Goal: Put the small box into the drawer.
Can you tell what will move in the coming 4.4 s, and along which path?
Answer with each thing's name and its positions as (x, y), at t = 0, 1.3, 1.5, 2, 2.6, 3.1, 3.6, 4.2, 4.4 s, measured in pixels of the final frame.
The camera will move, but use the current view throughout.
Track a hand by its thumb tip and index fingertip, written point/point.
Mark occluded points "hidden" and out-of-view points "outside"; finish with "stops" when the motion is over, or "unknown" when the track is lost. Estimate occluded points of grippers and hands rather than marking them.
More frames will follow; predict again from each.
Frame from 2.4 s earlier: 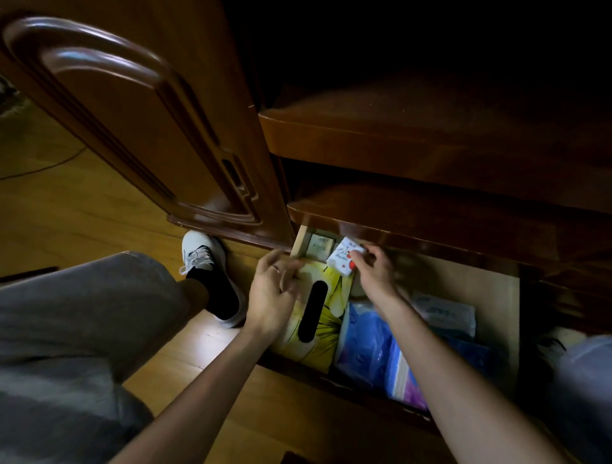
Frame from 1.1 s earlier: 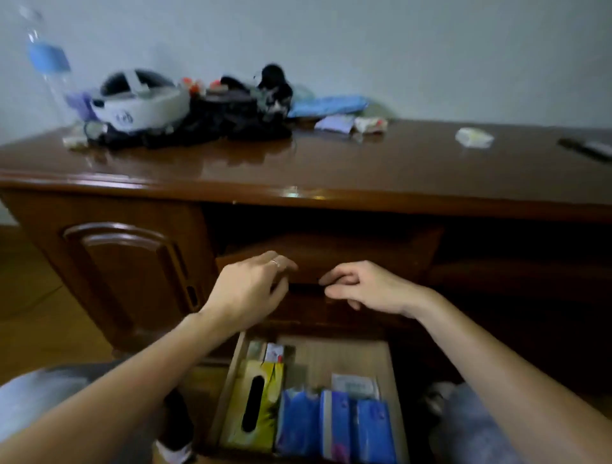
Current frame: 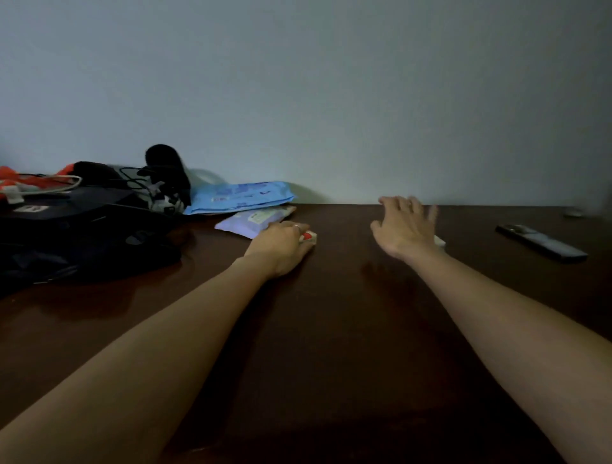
small tissue packet with red cartoon print: (307, 237) outside outside outside outside outside outside outside outside
small white-yellow tissue packet: (438, 243) outside outside outside outside outside outside stops
left hand: (315, 239)/(307, 223) outside outside outside outside outside outside outside outside
right hand: (375, 224)/(382, 201) outside outside outside outside outside outside outside outside

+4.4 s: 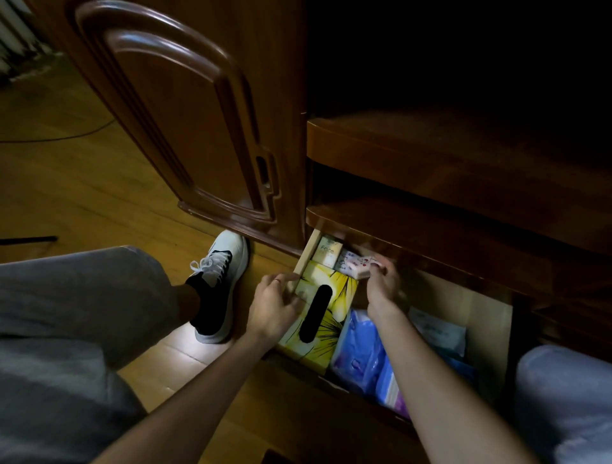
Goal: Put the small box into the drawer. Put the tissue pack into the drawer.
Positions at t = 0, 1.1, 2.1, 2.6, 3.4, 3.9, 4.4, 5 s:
light blue wet wipes pack: hidden hidden outside outside hidden hidden (375, 354) (326, 312)
cream and purple wet wipes pack: hidden hidden outside outside outside hidden (420, 372) (382, 372)
left hand: (303, 292)/(298, 276) (308, 297)/(297, 253) outside outside outside unknown
right hand: (375, 267)/(375, 257) (363, 284)/(369, 266) outside outside outside unknown

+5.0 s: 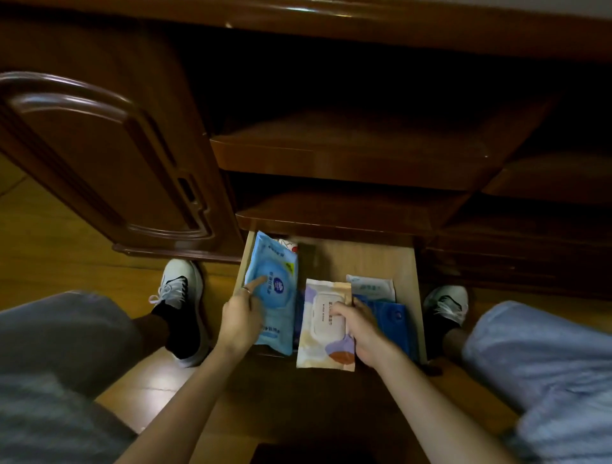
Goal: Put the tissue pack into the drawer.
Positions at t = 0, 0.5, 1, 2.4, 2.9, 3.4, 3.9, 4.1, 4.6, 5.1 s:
light blue wet wipes pack: (272, 292) (297, 297) (270, 274) (355, 265) (344, 278) (345, 262) (347, 275) (346, 277) (339, 259) (352, 257)
cream and purple wet wipes pack: (327, 323) (327, 306) (295, 290) (334, 255) (327, 252) (370, 262) (346, 256) hidden hidden hidden
white and teal wipes pack: (371, 288) (371, 288) (361, 284) (331, 291) (351, 269) (379, 254) (350, 250) (350, 258) (349, 275) (358, 279)
left hand: (253, 297)/(262, 278) (326, 310)/(304, 282) (296, 301)/(275, 276) (339, 281)/(343, 286) (347, 267)/(342, 272) (355, 273)/(356, 273) (328, 259)/(327, 258) (332, 251)/(329, 261) (331, 282)/(327, 270) (343, 282)/(339, 273)
right hand: (327, 312)/(329, 302) (330, 284)/(334, 279) (369, 283)/(367, 270) (346, 285)/(346, 257) (413, 282)/(415, 276) (394, 281)/(393, 273) (356, 269)/(363, 244) (357, 276)/(352, 257) (352, 283)/(356, 260) (376, 285)/(376, 273)

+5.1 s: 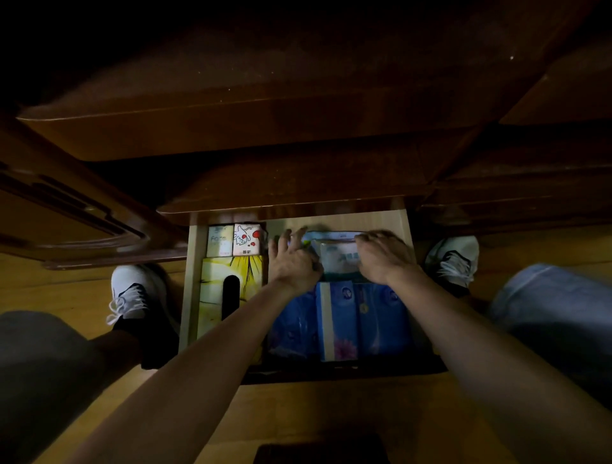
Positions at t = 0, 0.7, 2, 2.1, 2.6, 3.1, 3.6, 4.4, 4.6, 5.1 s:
light blue wet wipes pack: (325, 236) (297, 248) stops
white and teal wipes pack: (339, 258) (353, 294) (353, 294) (353, 294) (353, 294) (353, 294) (353, 294) (338, 262) (358, 267) (300, 313)
cream and purple wet wipes pack: hidden outside outside outside outside hidden (248, 308) (258, 278) (275, 271) (220, 293)
left hand: (321, 265)/(317, 251) (266, 227)/(285, 217) outside outside unknown
right hand: (363, 260)/(362, 244) (365, 232)/(348, 203) outside outside outside unknown

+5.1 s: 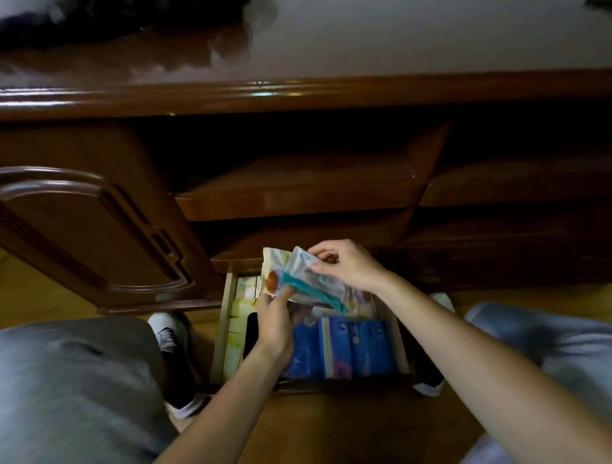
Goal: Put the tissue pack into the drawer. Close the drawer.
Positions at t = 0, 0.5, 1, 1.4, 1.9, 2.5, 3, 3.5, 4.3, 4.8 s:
white and teal wipes pack: (315, 281) (311, 286) (324, 285) (321, 291) (315, 291) (325, 300) (325, 300) (325, 300) hidden hidden
cream and purple wet wipes pack: (278, 269) (279, 278) (297, 290) (301, 291) (304, 296) (304, 296) (304, 296) (304, 296) hidden hidden
wooden drawer: (308, 330) (308, 330) (308, 330) (308, 330) (308, 330) (308, 330) (306, 327) (308, 303) (306, 282) (305, 278)
left hand: (295, 287)/(296, 281) (299, 295)/(291, 286) (267, 309)/(261, 305) (279, 333)/(279, 326) (287, 351)/(282, 335) (299, 360)/(285, 335) (253, 383)/(266, 370) (260, 351)/(256, 330) (255, 310)/(247, 300) (268, 299)/(236, 280)
right hand: (311, 266)/(304, 254) (315, 263)/(321, 249) (352, 280)/(354, 270) (346, 295)/(342, 278) (333, 302)/(324, 288) (341, 303)/(339, 281) (367, 388)/(362, 370) (364, 347)/(366, 326) (352, 318)/(372, 294) (340, 297)/(368, 271)

